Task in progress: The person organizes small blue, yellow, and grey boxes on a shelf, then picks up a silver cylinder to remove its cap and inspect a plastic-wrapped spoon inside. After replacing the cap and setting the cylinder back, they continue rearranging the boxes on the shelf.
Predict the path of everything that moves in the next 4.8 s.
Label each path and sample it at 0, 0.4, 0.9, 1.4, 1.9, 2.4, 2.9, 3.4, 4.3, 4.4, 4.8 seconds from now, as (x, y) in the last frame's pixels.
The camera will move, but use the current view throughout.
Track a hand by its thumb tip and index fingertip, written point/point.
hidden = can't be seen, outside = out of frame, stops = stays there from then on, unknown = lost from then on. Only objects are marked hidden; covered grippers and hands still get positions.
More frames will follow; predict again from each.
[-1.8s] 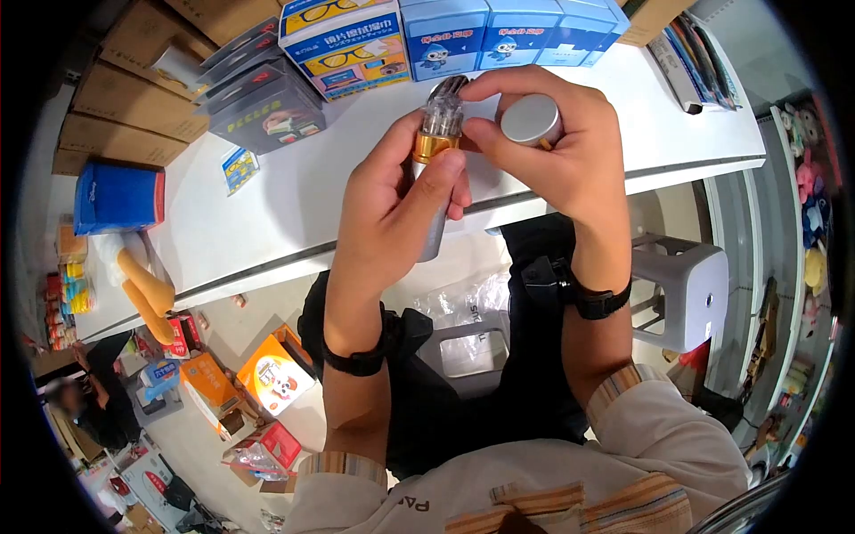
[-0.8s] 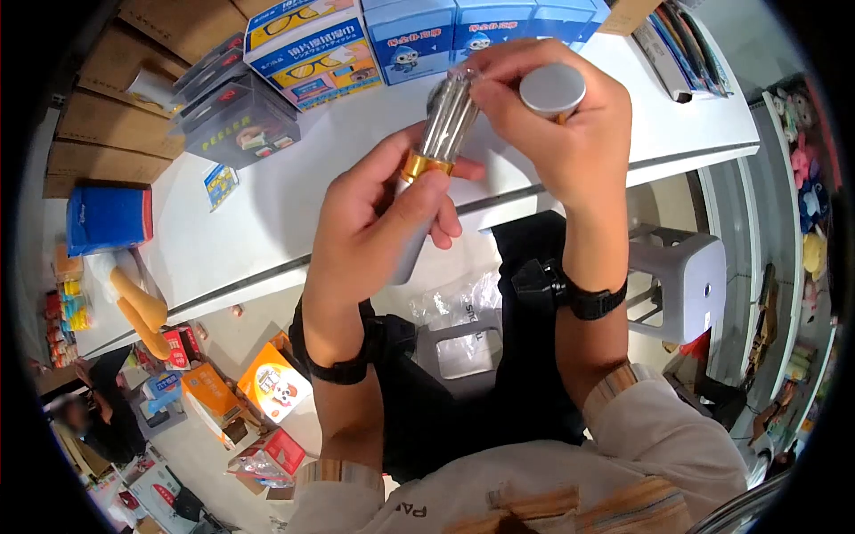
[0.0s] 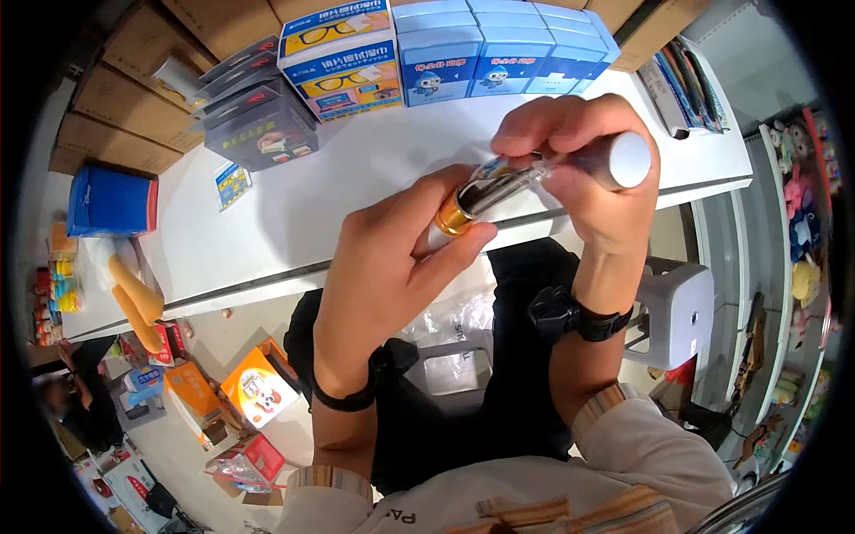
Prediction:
silver cylinder case with gold ring: (430, 240) (424, 261) (419, 260) (415, 259) (408, 252) (397, 274) (378, 276) (386, 289) (383, 273) (378, 274) (400, 273)
silver cap with gold clip: (615, 160) (604, 201) (619, 139) (591, 147) (584, 144) (556, 133) (500, 138) (497, 189) (487, 195) (482, 202) (509, 159)
plastic-wrapped spoon: (501, 184) (507, 228) (509, 171) (496, 214) (466, 195) (414, 182) (384, 187) (396, 197) (400, 180) (379, 176) (404, 181)
left hand: (487, 236)/(465, 182) (473, 255)/(456, 201) (467, 267)/(463, 219) (461, 264)/(450, 212) (444, 249)/(443, 178) (379, 204)/(410, 150) (352, 194)/(399, 158) (375, 192)/(427, 175) (389, 188)/(414, 176) (383, 183)/(409, 176) (395, 188)/(426, 162)
right hand: (533, 177)/(551, 142) (527, 234)/(533, 204) (525, 155)/(531, 111) (526, 183)/(521, 138) (495, 173)/(509, 151) (543, 117)/(518, 85) (512, 155)/(484, 92) (415, 226)/(404, 171) (429, 227)/(409, 182) (425, 228)/(403, 174) (429, 179)/(426, 131)

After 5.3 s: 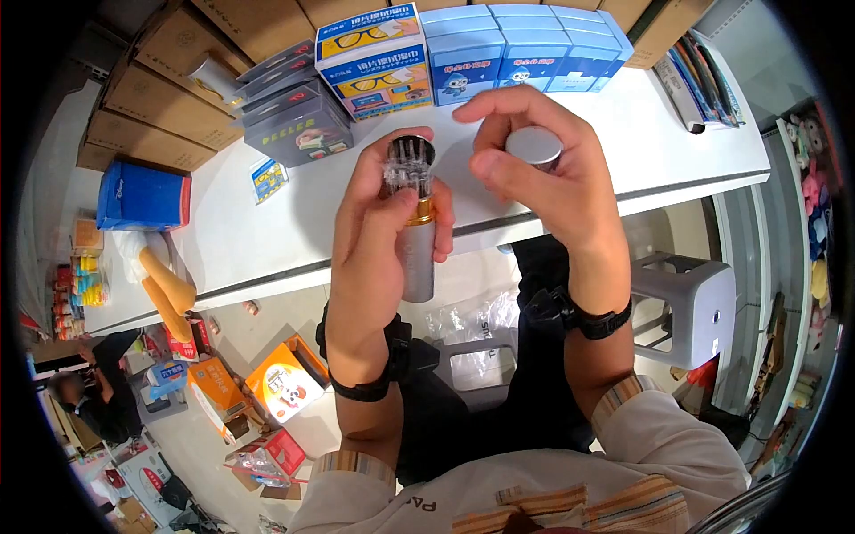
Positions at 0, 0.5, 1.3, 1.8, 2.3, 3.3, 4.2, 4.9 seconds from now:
silver cylinder case with gold ring: (419, 251) (451, 251) (442, 250) (430, 208) (402, 197) (478, 231) (502, 158) (517, 151)
silver cap with gold clip: (533, 150) (542, 85) (495, 119) (488, 119) (498, 112) (493, 137) (502, 79) (525, 65)
plastic-wrapped spoon: (410, 166) (472, 154) (470, 175) hidden hidden hidden hidden hidden
left hand: (403, 184)/(427, 135) (463, 200)/(473, 150) (460, 201)/(462, 168) (427, 202)/(422, 133) (291, 166)/(387, 130) (410, 250)/(444, 137) (463, 160)/(458, 104) (525, 223)/(484, 104)
right hand: (470, 167)/(465, 120) (555, 76)/(538, 38) (504, 119)/(485, 58) (495, 114)/(486, 71) (502, 114)/(493, 57) (494, 86)/(471, 78) (523, 89)/(474, 66) (550, 78)/(480, 76)

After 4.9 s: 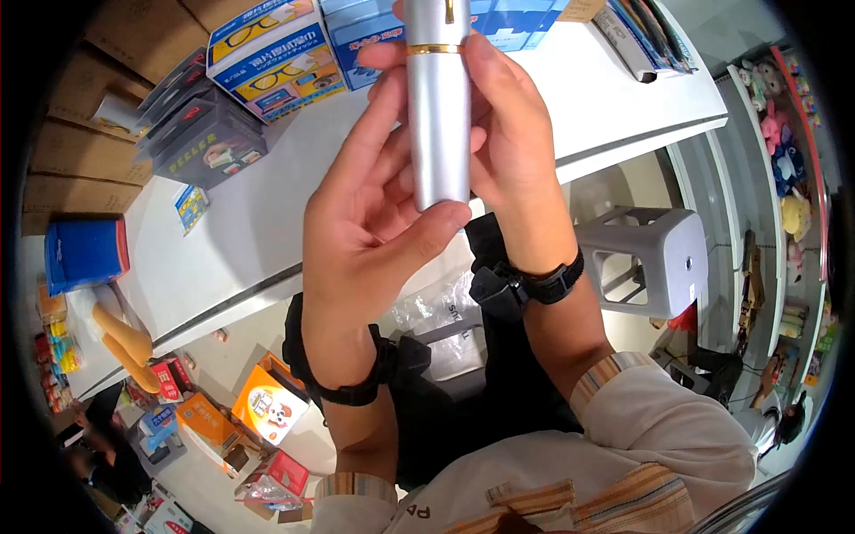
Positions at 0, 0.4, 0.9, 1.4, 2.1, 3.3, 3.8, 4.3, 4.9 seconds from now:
silver cylinder case with gold ring: (440, 123) (465, 149) (501, 141) (549, 96) (500, 112) (366, 132) (607, 56) (583, 9) outside
silver cap with gold clip: (436, 20) (392, 45) (358, 81) (387, 60) (357, 37) (354, 79) (630, 21) outside outside
left hand: (461, 208)/(394, 76) (454, 184)/(398, 91) (451, 152)/(396, 72) (519, 122)/(430, 52) (468, 115)/(400, 41) (382, 172)/(360, 113) (162, 216)/(161, 192) (154, 223)/(156, 204) (160, 220)/(158, 200)
right hand: (468, 30)/(385, 44) (438, 40)/(396, 11) (479, 31)/(372, 58) (533, 20)/(398, 24) (556, 35)/(423, 24) (372, 175)/(376, 108) (569, 67)/(585, 51) (564, 28)/(581, 8) (549, 31)/(541, 11)

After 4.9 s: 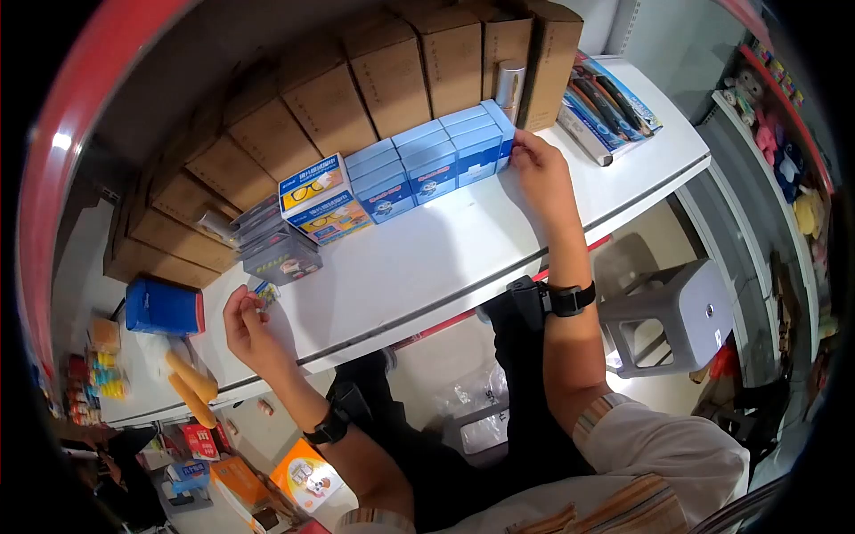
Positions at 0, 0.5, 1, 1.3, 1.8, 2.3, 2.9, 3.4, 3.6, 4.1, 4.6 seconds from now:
stack of grey peeler boxes: (277, 248) (277, 248) (277, 248) (276, 247) (279, 256) (285, 267) (252, 288) (197, 318) (213, 319) (202, 311) (208, 291)
left hand: (243, 300)/(242, 286) (271, 290)/(222, 279) (287, 276)/(234, 262) (286, 267)/(250, 252) (295, 276)/(251, 256) (304, 283)/(260, 262) (246, 304)/(235, 281) (214, 323)/(184, 319) (231, 324)/(193, 319) (219, 325)/(191, 324) (221, 306)/(181, 301)

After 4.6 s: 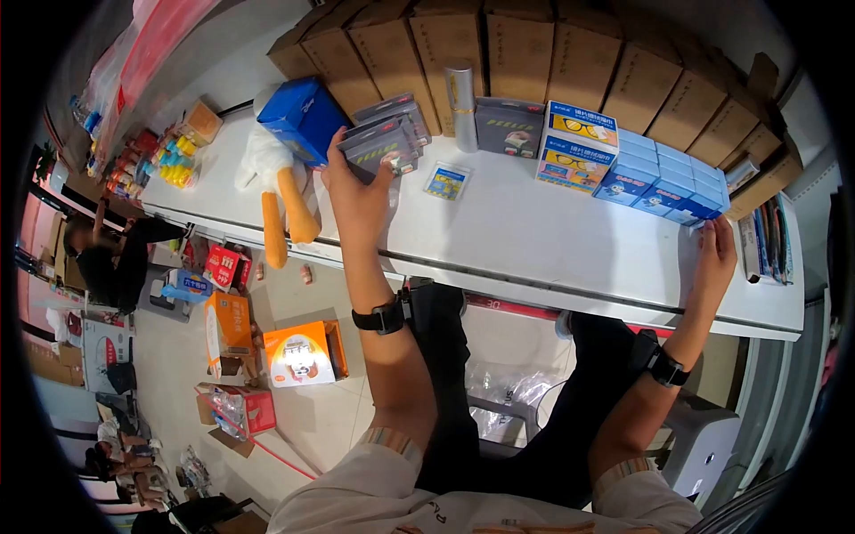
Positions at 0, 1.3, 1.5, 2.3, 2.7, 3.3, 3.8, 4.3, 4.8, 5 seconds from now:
stack of grey peeler boxes: (383, 140) (394, 114) (383, 117) (372, 121) (374, 124) stops
single grey peeler box: (509, 128) (509, 128) (509, 128) (509, 128) (509, 128) (509, 128) (519, 132) (519, 146) (434, 140) (435, 135)
left hand: (388, 163)/(343, 131) (431, 122)/(350, 97) (416, 127)/(340, 104) (405, 134)/(327, 117) (398, 140)/(345, 129) (472, 156)/(448, 129) (503, 126)/(503, 101) (492, 132)/(486, 123) (402, 117)/(396, 111) (423, 127)/(403, 107)

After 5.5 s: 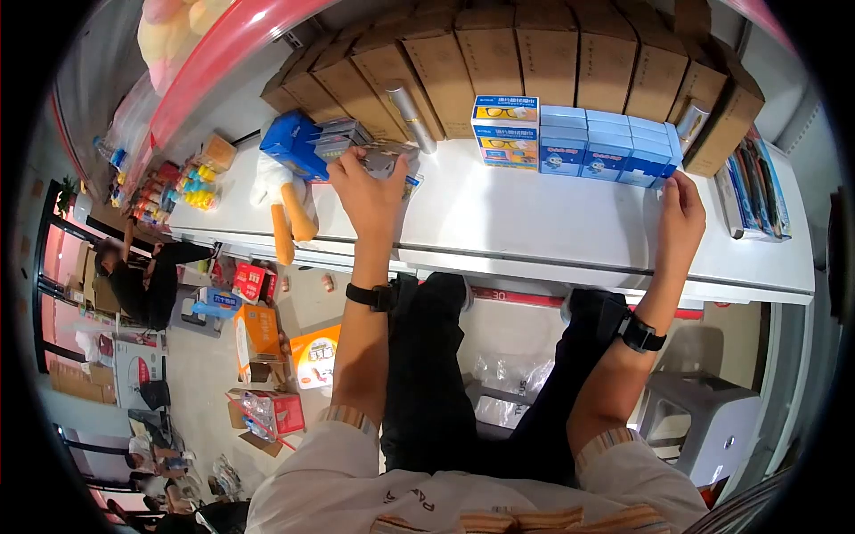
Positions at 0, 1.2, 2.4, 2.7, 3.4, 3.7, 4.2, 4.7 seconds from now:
single grey peeler box: (383, 160) (342, 161) stops
blue and yellow lens wipes box: (506, 131) (506, 131) (505, 134) (494, 140) (373, 146) (376, 145) (378, 137) (378, 134)
left hand: (402, 159)/(360, 149) (365, 167)/(314, 155) (531, 164)/(486, 119) (522, 161)/(466, 124) (400, 160)/(350, 136) (403, 162)/(351, 133) (406, 152)/(354, 130) (437, 153)/(409, 131)
right hand: (671, 180)/(671, 172) (673, 180)/(671, 172) (662, 177)/(670, 171) (663, 176)/(670, 171) (662, 177)/(671, 171) (662, 177)/(671, 171) (663, 179)/(670, 170) (648, 175)/(672, 162)

